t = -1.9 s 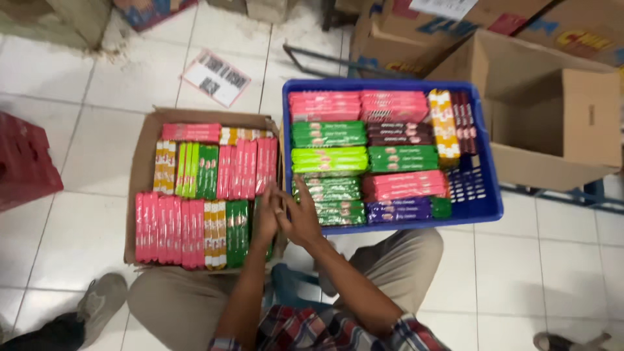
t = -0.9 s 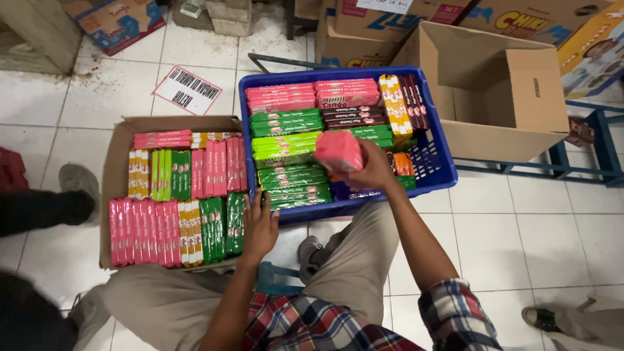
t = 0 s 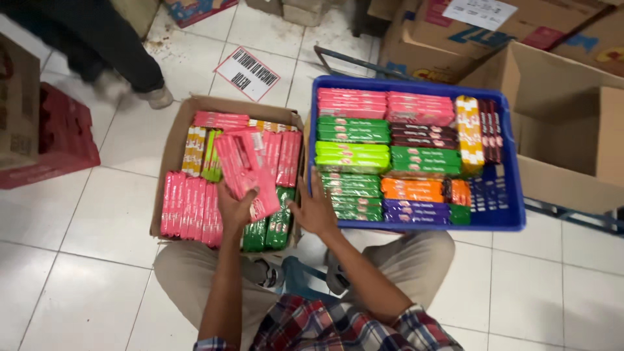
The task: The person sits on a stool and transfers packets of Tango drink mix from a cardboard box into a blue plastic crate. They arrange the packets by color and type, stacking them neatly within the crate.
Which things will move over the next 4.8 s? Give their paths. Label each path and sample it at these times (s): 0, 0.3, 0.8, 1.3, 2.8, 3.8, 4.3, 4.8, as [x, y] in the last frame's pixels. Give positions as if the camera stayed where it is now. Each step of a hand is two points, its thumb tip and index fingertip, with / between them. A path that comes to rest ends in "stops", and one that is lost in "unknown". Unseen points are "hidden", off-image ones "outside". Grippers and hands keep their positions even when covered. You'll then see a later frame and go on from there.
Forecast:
pink Tango packet bundle: [247, 174] [222, 144] [248, 148] [244, 158] stops
lime green Tango packet bundle: [352, 156] [352, 156] [352, 156] [352, 156] [336, 153] [209, 140] [224, 143] [221, 156]
left hand: [260, 192]/[232, 177] [244, 165]/[211, 155] [257, 165]/[235, 154] [270, 195]/[267, 179] [317, 212]/[317, 201] [224, 157]/[195, 142] [234, 156]/[219, 146] [253, 186]/[237, 171]
right hand: [285, 202]/[299, 177] [281, 208]/[298, 179] [283, 204]/[298, 177] [280, 200]/[296, 178] [352, 174]/[347, 139] [270, 186]/[280, 163] stops

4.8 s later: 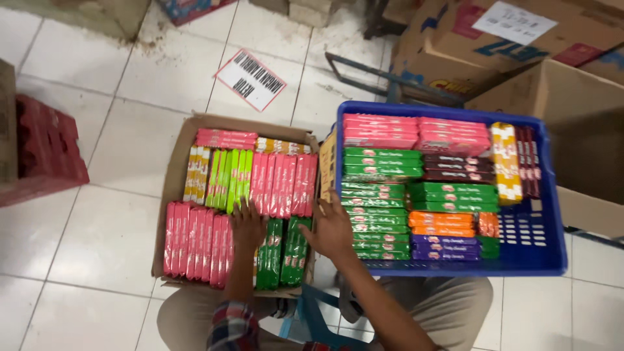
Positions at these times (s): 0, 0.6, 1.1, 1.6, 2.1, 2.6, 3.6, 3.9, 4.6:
dark green Tango packet bundle: [382, 164] [382, 164] [372, 164] [378, 172] [249, 199] [203, 152] [212, 177] stops
dark green Tango packet bundle: [454, 196] [454, 196] [454, 196] [454, 196] [454, 196] [454, 196] [454, 196] [453, 198] [419, 207]
left hand: [269, 215]/[251, 199] [343, 247]/[345, 225] [349, 249]/[347, 231] [365, 247]/[353, 224] [260, 226]/[227, 200] [219, 169]/[187, 155] [303, 229]/[302, 215] [354, 261]/[354, 251] [355, 262]/[355, 246]
right hand: [298, 226]/[310, 202] [346, 206]/[345, 194] [365, 186]/[363, 147] [394, 199]/[396, 152] [295, 223]/[304, 191] [296, 224]/[304, 202] [325, 215]/[320, 206] [416, 216]/[423, 180] [430, 240]/[444, 196]

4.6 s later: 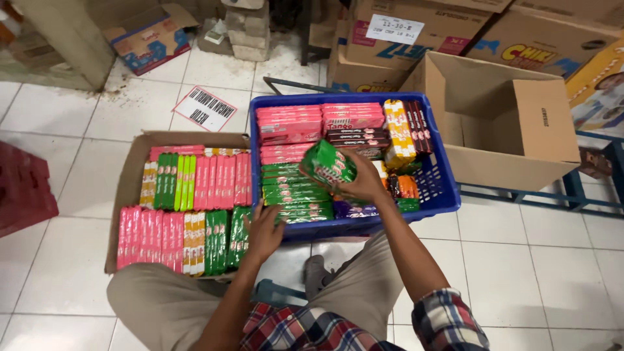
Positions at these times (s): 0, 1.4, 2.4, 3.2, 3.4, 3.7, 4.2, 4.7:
dark green Tango packet bundle: [329, 166] [180, 237] stops
brown Tango packet bundle: [358, 141] [358, 141] [354, 146] [222, 206] [208, 214] [211, 211] [213, 215] [216, 224]
left hand: [285, 221]/[284, 208] [214, 227]/[197, 218] [286, 203]/[280, 197] [229, 211]/[191, 205] [221, 217]/[180, 211] [227, 212]/[185, 208] [232, 206]/[207, 198] [272, 203]/[258, 183]
right hand: [336, 186]/[338, 148] [247, 226]/[250, 197] [354, 158]/[353, 134] [236, 208]/[233, 191] [236, 221]/[239, 199] [240, 241]/[243, 213] [239, 240]/[242, 212] [283, 178]/[289, 158]

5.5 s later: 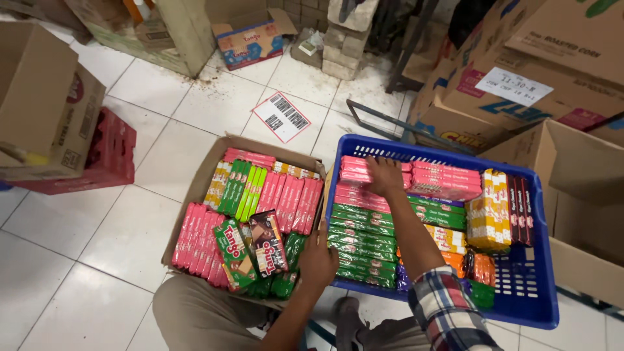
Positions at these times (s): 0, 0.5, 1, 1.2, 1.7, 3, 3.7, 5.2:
pink Tango packet bundle: [373, 173] [366, 179] [293, 268] [251, 268] [240, 225] [244, 240] stops
pink Tango packet bundle: [446, 181] [446, 181] [446, 181] [446, 181] [446, 181] [446, 181] [440, 180] [160, 216]
left hand: [334, 250]/[325, 221] [335, 245]/[324, 218] [291, 280]/[277, 252] [260, 278]/[240, 258] [256, 238]/[234, 217] [345, 259]/[342, 250] [343, 262]/[342, 255] [191, 233]/[144, 211]
right hand: [365, 188]/[367, 160] [377, 212]/[391, 167] [293, 266]/[298, 243] [280, 252]/[293, 227] [289, 278]/[302, 251] [407, 229]/[420, 207] [417, 192]/[428, 164] [285, 270]/[294, 248]

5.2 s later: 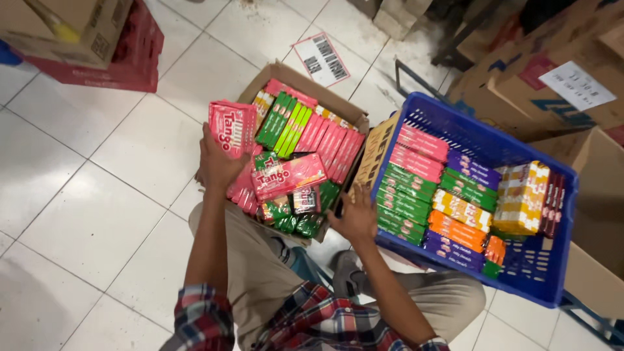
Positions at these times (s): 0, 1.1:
pink Tango packet bundle: [232, 131] [267, 173]
left hand: [249, 157]/[205, 124] [351, 200]/[357, 192]
right hand: [330, 213]/[342, 195] [375, 206]/[373, 199]

